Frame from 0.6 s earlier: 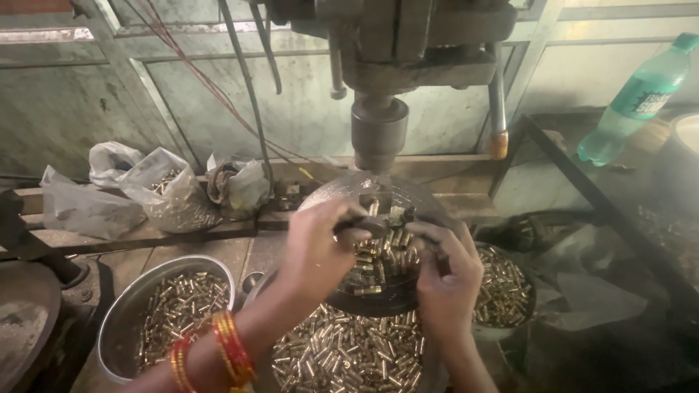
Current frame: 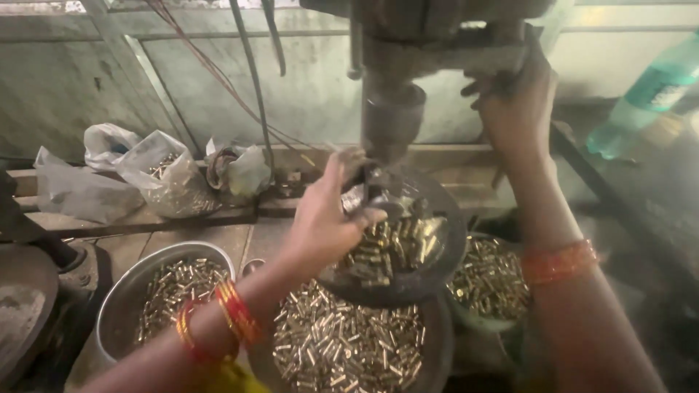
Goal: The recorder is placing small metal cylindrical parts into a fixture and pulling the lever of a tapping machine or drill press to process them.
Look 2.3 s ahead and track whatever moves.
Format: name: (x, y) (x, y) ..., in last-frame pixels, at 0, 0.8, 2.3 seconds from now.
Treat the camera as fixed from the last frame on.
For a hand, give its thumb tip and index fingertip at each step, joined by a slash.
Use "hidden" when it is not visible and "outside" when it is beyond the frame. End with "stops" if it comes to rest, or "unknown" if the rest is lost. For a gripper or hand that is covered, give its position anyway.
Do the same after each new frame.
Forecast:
small metal fixture: (368, 196) (375, 196) (368, 216)
drill press lever with orange tip: (524, 60) (495, 86) (495, 86)
left hand: (383, 212)/(361, 151) (374, 204)/(375, 178) (367, 226)/(387, 205)
right hand: (484, 73)/(507, 29) (457, 223)/(449, 218) (406, 213)/(403, 206)

